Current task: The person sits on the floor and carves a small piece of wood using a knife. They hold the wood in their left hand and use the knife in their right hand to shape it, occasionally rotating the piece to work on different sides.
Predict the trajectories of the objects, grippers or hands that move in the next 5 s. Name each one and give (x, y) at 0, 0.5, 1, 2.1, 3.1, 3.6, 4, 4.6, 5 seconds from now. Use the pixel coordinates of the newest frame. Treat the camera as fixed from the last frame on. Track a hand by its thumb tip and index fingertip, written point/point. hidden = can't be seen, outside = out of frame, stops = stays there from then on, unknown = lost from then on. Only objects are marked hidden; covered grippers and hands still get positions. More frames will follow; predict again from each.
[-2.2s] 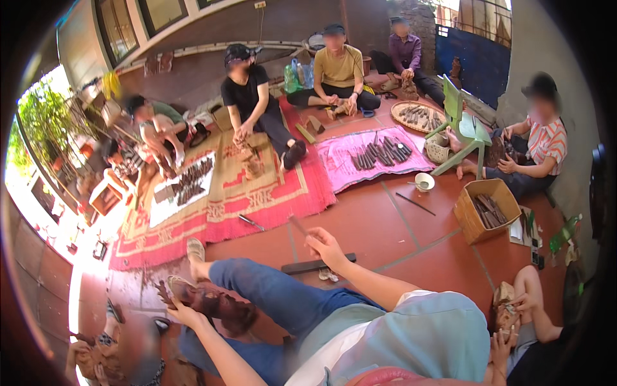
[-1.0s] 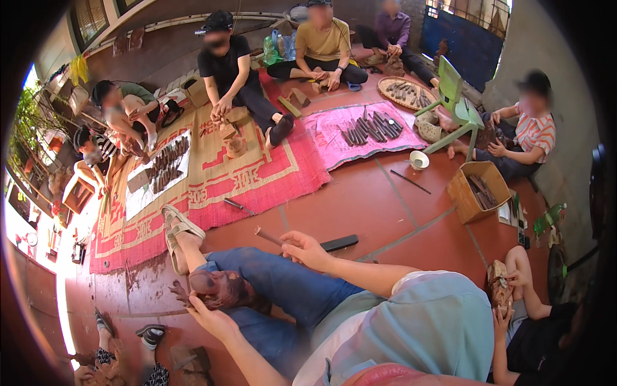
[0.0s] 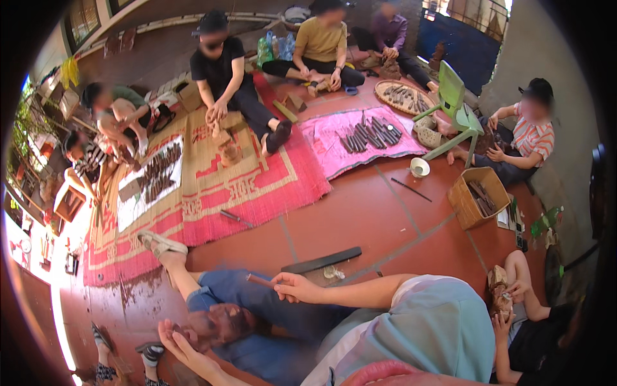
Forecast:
flat brown knife-like shaping tool: (263, 283) (328, 143) (251, 280) stops
left hand: (172, 334)/(165, 323) (176, 330)/(167, 321) (218, 341)/(208, 336) (135, 278)/(128, 258) (194, 309)/(185, 296) (69, 267)/(59, 253) (162, 315)/(145, 302) (196, 329)/(186, 315) (208, 323)/(190, 311)
right hand: (276, 287)/(272, 286) (330, 158)/(328, 153) (262, 285)/(257, 282) (258, 289)/(253, 287) (258, 287)/(255, 284) (260, 290)/(257, 287) (261, 284)/(256, 279) stops

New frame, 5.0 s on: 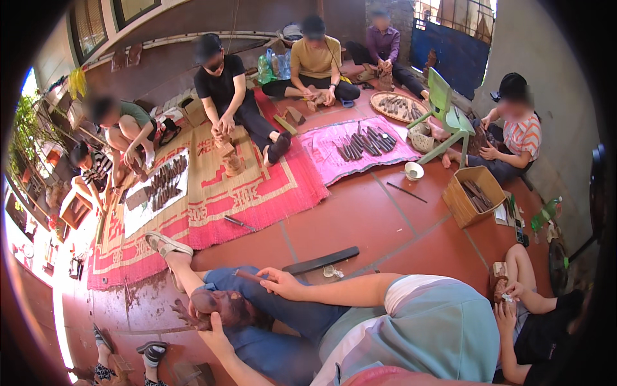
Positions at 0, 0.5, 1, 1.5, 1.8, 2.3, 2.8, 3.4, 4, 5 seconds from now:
dark reddish-brown carved wooden figurine: (218, 309) (225, 312) (230, 313) (219, 313) (216, 311) (215, 313) (222, 310) (223, 320) (220, 320) (220, 325)
flat brown knife-like shaping tool: (251, 277) (254, 270) (254, 269) (246, 283) (246, 286) (241, 271) (212, 297) (249, 275) (222, 288) (220, 315)
left hand: (212, 313)/(195, 303) (217, 311)/(201, 309) (219, 314)/(204, 316) (191, 329)/(174, 319) (176, 322)/(170, 310) (211, 316)/(179, 313) (225, 313)/(201, 306) (186, 338)/(172, 324) (173, 329)/(165, 317) (176, 324)/(165, 315)
right hand: (262, 283)/(258, 277) (266, 273)/(261, 270) (264, 271)/(260, 268) (259, 285)/(256, 283) (258, 286)/(252, 284) (256, 273)/(248, 270) (229, 286)/(218, 285) (262, 279)/(257, 272) (241, 292)/(231, 284) (235, 316)/(226, 312)

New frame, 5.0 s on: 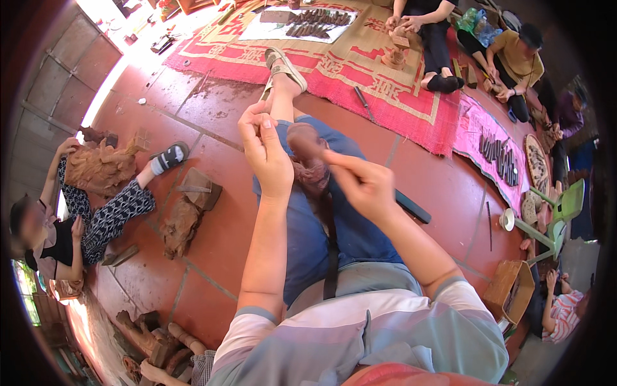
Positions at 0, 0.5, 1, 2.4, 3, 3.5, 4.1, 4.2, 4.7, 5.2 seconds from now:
dark reddish-brown carved wooden figurine: (307, 159) (302, 161) (287, 160) (273, 164) (270, 164) (267, 163) (277, 169) (274, 169) (280, 168) (281, 170)
flat brown knife-like shaping tool: (318, 152) (314, 168) (312, 139) (305, 128) (304, 131) (305, 121) (311, 131) (308, 133) (313, 134) (318, 150)
left hand: (266, 121)/(264, 104) (258, 122)/(260, 106) (253, 122)/(252, 105) (253, 130)/(262, 119) (254, 131)/(261, 121) (252, 132)/(259, 120) (257, 137)/(265, 127) (255, 137)/(264, 127) (259, 136)/(268, 127) (260, 134)/(270, 127)
right hand: (332, 165)/(327, 154) (340, 177)/(335, 165) (318, 164)/(320, 159) (315, 153)/(309, 134) (309, 165)/(305, 138) (316, 151)/(311, 128) (320, 154)/(312, 136) (317, 160)/(309, 141) (321, 159)/(314, 138) (324, 183)/(316, 162)

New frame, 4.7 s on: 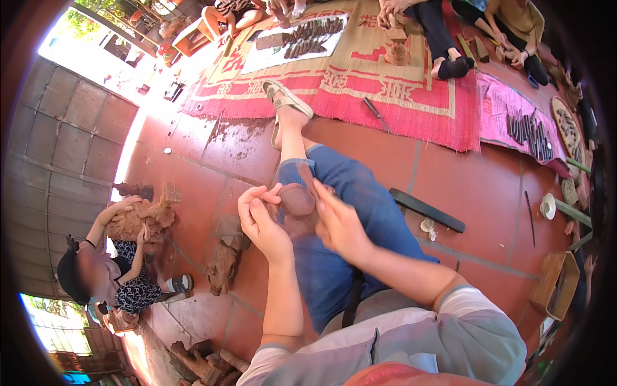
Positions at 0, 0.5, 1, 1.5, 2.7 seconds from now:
dark reddish-brown carved wooden figurine: (297, 208) (298, 211) (293, 201) (291, 206) (337, 174)
flat brown knife-like shaping tool: (309, 181) (317, 198) (342, 219) (303, 201) (368, 131)
left hand: (254, 199)/(262, 188) (254, 199)/(262, 189) (246, 172)/(254, 162) (239, 164)/(270, 171) (130, 274)/(130, 259)
right hand: (321, 207)/(313, 184) (326, 232)/(318, 209) (361, 245)/(351, 221) (327, 213)/(319, 204) (377, 149)/(365, 143)

